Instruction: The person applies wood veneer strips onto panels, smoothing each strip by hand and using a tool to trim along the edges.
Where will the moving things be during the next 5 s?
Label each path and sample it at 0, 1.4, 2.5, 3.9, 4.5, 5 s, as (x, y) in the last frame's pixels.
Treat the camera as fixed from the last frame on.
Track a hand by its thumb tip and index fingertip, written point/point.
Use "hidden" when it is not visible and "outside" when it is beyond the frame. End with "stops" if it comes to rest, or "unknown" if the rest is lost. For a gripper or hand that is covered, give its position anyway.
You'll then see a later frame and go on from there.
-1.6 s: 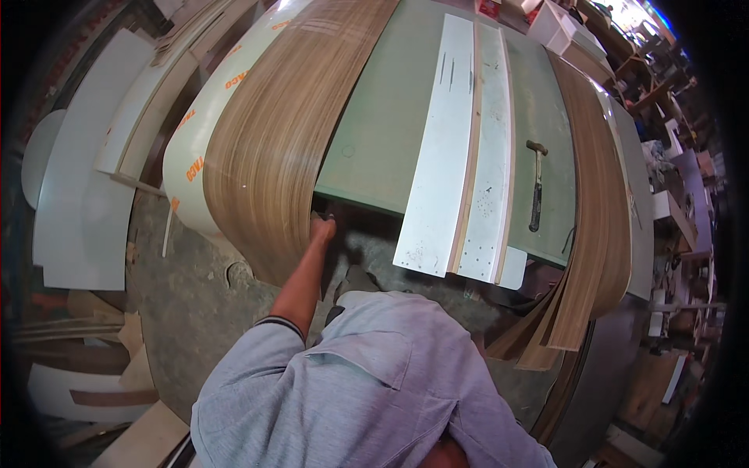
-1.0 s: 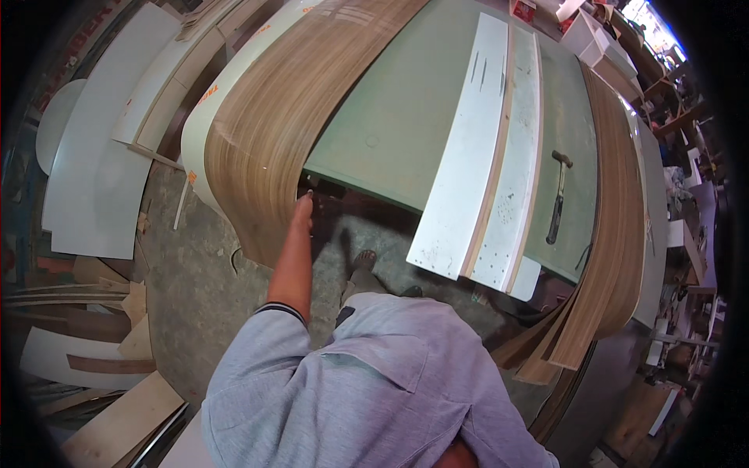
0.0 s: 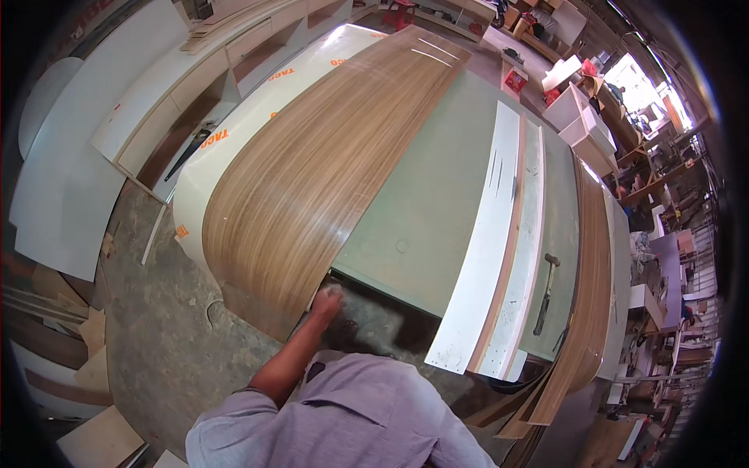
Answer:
narrow wood-grain veneer strip: hidden hidden (355, 150) (395, 232) (362, 282) (353, 350)
wide wood-grain veneer sheet: (322, 164) (318, 162) (299, 131) (297, 123) (299, 135) (316, 144)
left hand: (335, 289)/(340, 289) (216, 217)/(195, 221) (294, 237)/(276, 197) (286, 210)/(295, 184) (309, 219)/(313, 197) (325, 230)/(323, 212)
right hand: (414, 384)/(414, 386) (332, 248)/(336, 245) (299, 171)/(301, 174) (425, 235)/(424, 242) (390, 341)/(391, 338) (383, 452)/(386, 446)

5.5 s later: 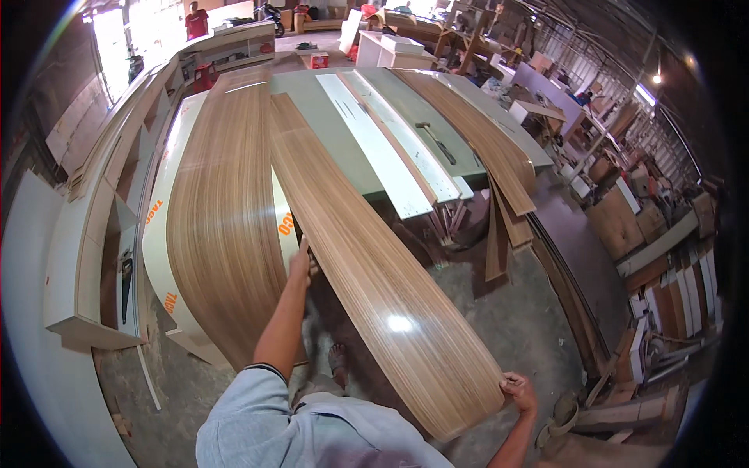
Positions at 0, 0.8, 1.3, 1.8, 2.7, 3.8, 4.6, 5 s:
narrow wood-grain veneer strip: (374, 287) (415, 343) (441, 321) (418, 271) (387, 245) (369, 226) (386, 263) (406, 270)
left hand: (307, 236)/(312, 246) (400, 362)/(409, 360) (359, 230)/(373, 231) (360, 207)/(368, 211) (325, 323)/(314, 332) (219, 275)/(327, 152) (342, 242)/(335, 251) (367, 231)/(370, 233)
right hand: (502, 380)/(500, 376) (494, 405)/(500, 413) (551, 415)/(557, 419) (548, 425)/(551, 428) (474, 337)/(478, 352) (477, 342)/(479, 342) (474, 346)/(478, 357) (487, 351)/(488, 358)

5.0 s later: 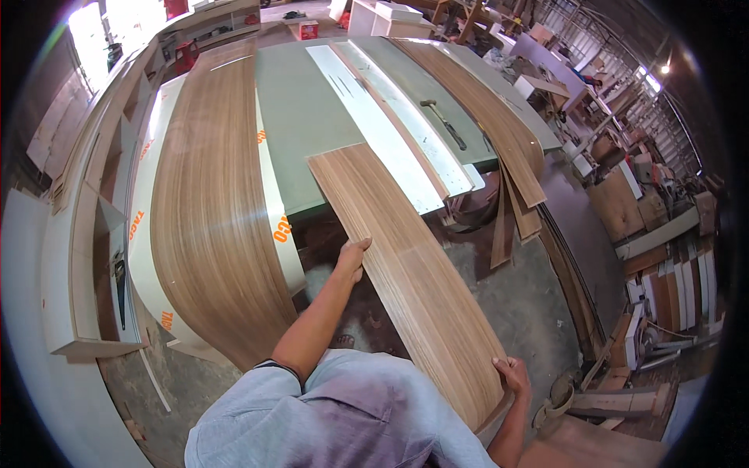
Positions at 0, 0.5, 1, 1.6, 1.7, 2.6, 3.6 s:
narrow wood-grain veneer strip: (415, 281) (427, 265) (419, 228) (401, 215) (401, 212) (389, 189) (378, 170)
left hand: (370, 234)/(372, 233) (381, 206)/(380, 201) (379, 182)/(378, 184) (373, 193)/(352, 198) (377, 185)/(355, 193) (367, 167)/(347, 175) (354, 152)/(339, 160)
right hand: (496, 358)/(496, 363) (491, 343)/(490, 347) (488, 308)/(487, 312) (472, 303)/(479, 315) (472, 304)/(479, 315) (461, 279)/(470, 289) (447, 231)/(460, 233)

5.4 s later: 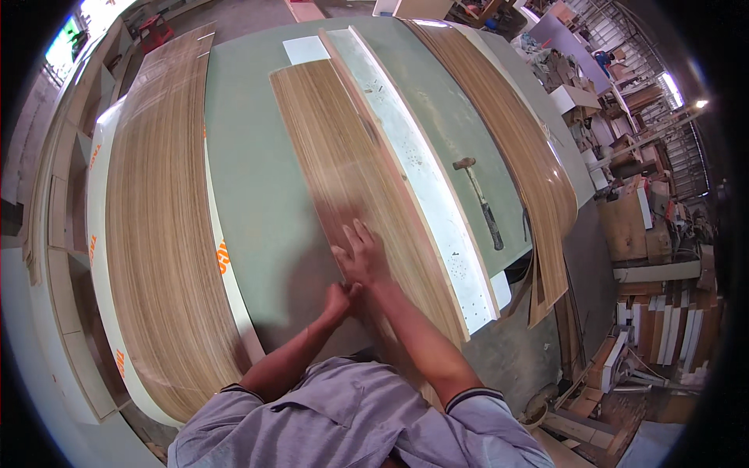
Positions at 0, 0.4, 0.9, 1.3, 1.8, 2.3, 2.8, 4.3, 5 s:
narrow wood-grain veneer strip: (377, 222) (372, 213) (364, 206) (359, 190) (368, 201) (363, 194) (355, 178) (352, 170) (349, 163)
left hand: (361, 284)/(356, 294) (339, 224)/(334, 238) (332, 274)/(332, 275) (370, 298)/(365, 310) (344, 241)/(342, 256) (323, 246)/(323, 252) (366, 283)/(361, 299) (355, 255)/(352, 269) (326, 198)/(326, 214)
right hand: (338, 249)/(351, 221) (365, 323)/(376, 293) (347, 274)/(353, 247) (332, 245)/(343, 217) (368, 330)/(382, 299) (349, 281)/(355, 253) (330, 238)/(343, 209) (338, 238)/(356, 207) (346, 269)/(357, 240)

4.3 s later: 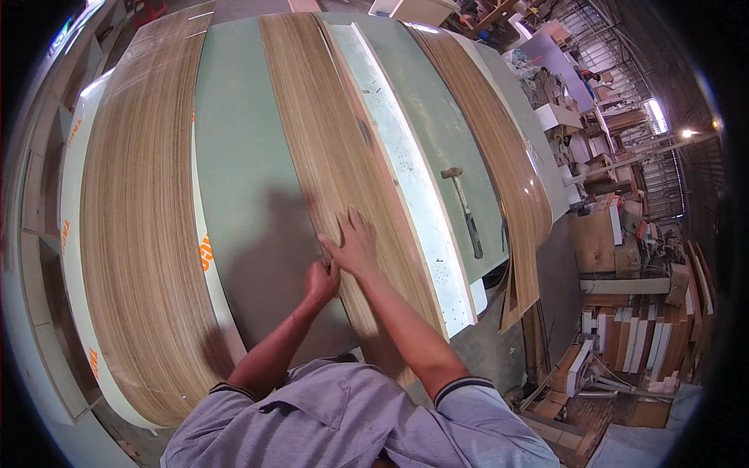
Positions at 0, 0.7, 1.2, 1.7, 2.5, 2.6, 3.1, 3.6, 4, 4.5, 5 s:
narrow wood-grain veneer strip: (339, 170) (337, 162) (321, 136) (315, 111) (307, 85) (309, 83) (298, 73) (295, 179) (347, 277) (358, 331) (378, 356)
left hand: (337, 256)/(333, 270) (310, 196)/(308, 213) (342, 275)/(332, 279) (319, 196)/(305, 196) (298, 132)/(283, 137) (299, 129)/(283, 135) (284, 109)/(268, 112) (283, 263)/(273, 255) (387, 386)/(386, 378) (334, 312)/(337, 305) (399, 437)/(405, 427)
right hand: (322, 239)/(341, 209) (328, 270)/(341, 241) (306, 223)/(323, 196) (350, 266)/(358, 250) (383, 334)/(389, 320) (384, 336)/(390, 323) (394, 345)/(397, 334) (398, 328)/(383, 315) (437, 383)/(438, 369) (449, 456)/(454, 451) (465, 407)/(473, 394)

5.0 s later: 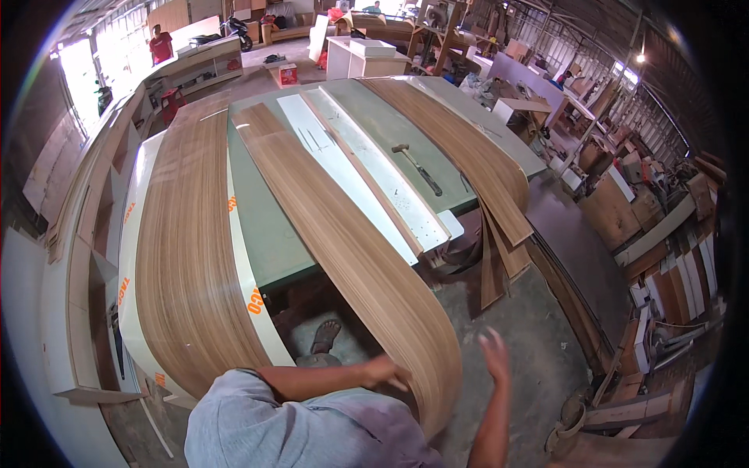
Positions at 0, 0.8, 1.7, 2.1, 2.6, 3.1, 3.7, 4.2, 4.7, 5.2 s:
narrow wood-grain veneer strip: (357, 263) (374, 283) (383, 280) (375, 262) (368, 242) (358, 232) (345, 197) (338, 183) (329, 172) (327, 166)
left hand: (403, 375)/(412, 367) (319, 242)/(329, 247) (337, 238)/(330, 251) (342, 235)/(333, 245) (335, 218)/(327, 228) (327, 210)/(318, 219) (318, 195)/(310, 203) (308, 176)/(298, 186) (337, 236)/(338, 247) (316, 198)/(315, 208)
right hand: (480, 337)/(488, 328) (503, 381)/(505, 386) (468, 373)/(475, 376) (465, 364)/(473, 369) (456, 354)/(462, 359) (447, 340)/(454, 346) (350, 250)/(366, 230) (331, 232)/(334, 211) (312, 198)/(318, 183) (322, 207)/(334, 192)

